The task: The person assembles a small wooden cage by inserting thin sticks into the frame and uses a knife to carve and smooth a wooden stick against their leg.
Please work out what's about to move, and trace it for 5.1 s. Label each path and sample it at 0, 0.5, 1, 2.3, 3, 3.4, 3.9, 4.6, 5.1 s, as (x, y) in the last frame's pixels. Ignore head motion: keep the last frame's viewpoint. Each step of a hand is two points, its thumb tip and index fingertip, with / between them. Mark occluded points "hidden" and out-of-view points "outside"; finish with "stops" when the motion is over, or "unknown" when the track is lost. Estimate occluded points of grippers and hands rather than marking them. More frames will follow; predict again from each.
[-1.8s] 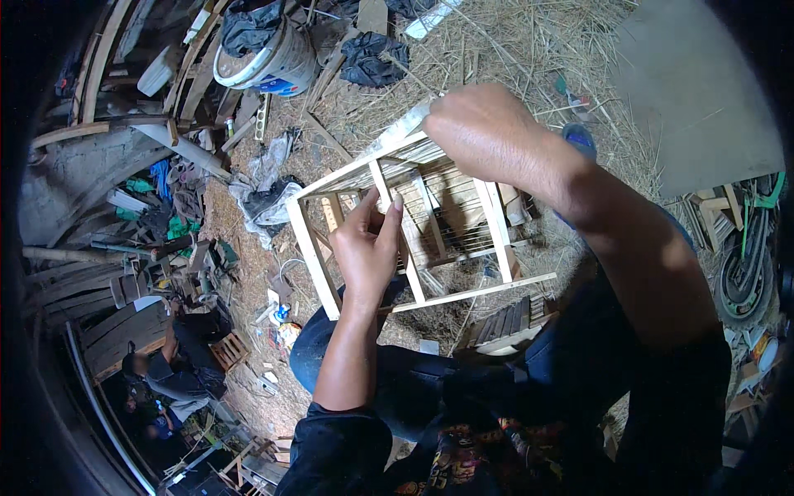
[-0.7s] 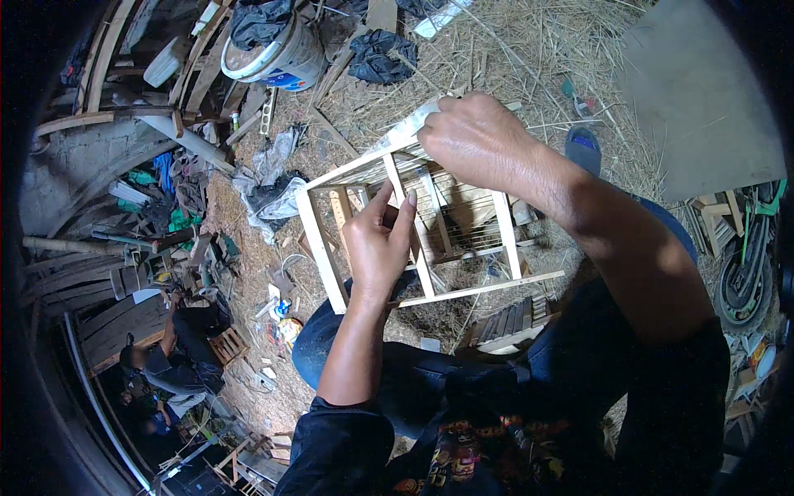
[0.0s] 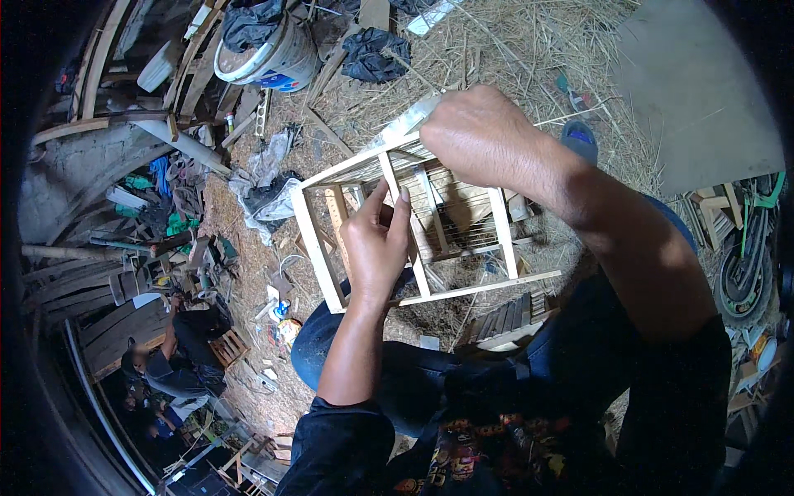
small wooden cage frame: (418, 221) (419, 221) (420, 221) (418, 223) (410, 221) (415, 210) (489, 158) (522, 10) (491, 30)
thin wooden stick: (511, 130) (510, 134) hidden (504, 128) (498, 117) (495, 112) (589, 32) (661, 13) outside
left hand: (405, 195)/(387, 182) (406, 195)/(386, 183) (406, 196)/(385, 185) (406, 200)/(380, 174) (392, 198)/(370, 180) (332, 215)/(329, 221) (368, 100)/(370, 134) outside (532, 58)/(529, 51)

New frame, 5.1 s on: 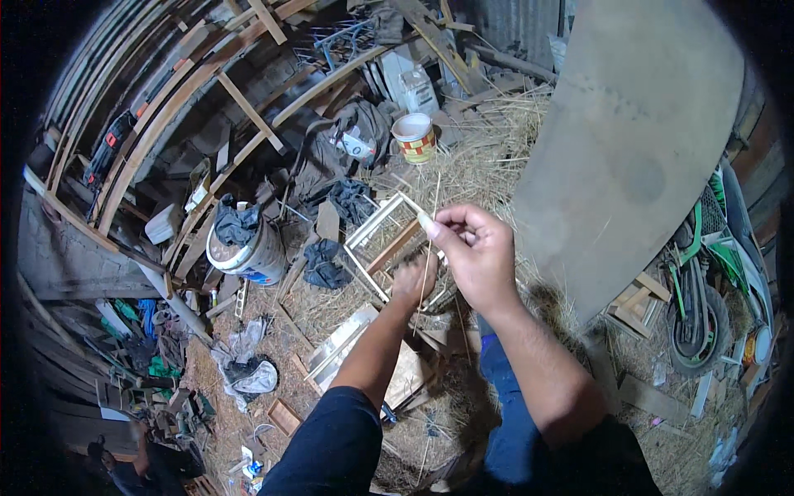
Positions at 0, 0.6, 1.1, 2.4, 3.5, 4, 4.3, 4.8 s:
small wooden cage frame: (399, 252) (405, 243) (410, 246) (455, 251) (364, 239) (362, 244) (362, 242) (359, 253)
thin wooden stick: (429, 246) (426, 251) (393, 265) (315, 379) (294, 388) stops
left hand: (434, 264)/(432, 258) (440, 270)/(433, 251) (382, 264)/(397, 264) (310, 375)/(318, 375) (291, 387)/(298, 388) stops
right hand: (427, 226)/(432, 222) (425, 231)/(429, 226) (395, 248)/(396, 251) (436, 248)/(443, 242) (364, 250)/(362, 246) (360, 254)/(358, 249) (363, 252)/(362, 247) (365, 274)/(364, 269)

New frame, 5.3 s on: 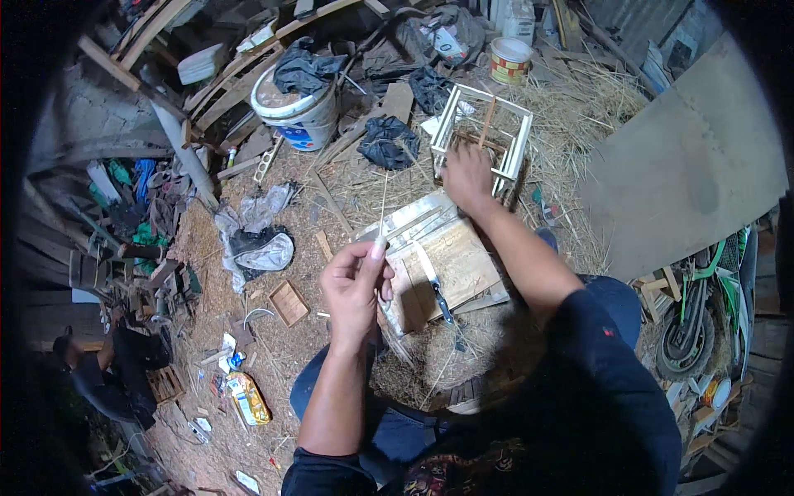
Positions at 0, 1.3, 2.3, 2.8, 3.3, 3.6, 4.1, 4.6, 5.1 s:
small wooden cage frame: (483, 140) (449, 201) stops
thin wooden stick: (377, 252) (345, 425) (358, 425) stops
knife with dark handle: (434, 281) (438, 286) (353, 417) (351, 422) (352, 420) (346, 399) (348, 411) (349, 419) (347, 411)
left hand: (376, 247)/(383, 247) (340, 421)/(353, 420) (356, 424)/(364, 428) stops
right hand: (444, 174)/(449, 161) (449, 293)/(451, 293) (402, 405)/(370, 411) (399, 403)/(367, 410) (392, 400)/(367, 404) stops

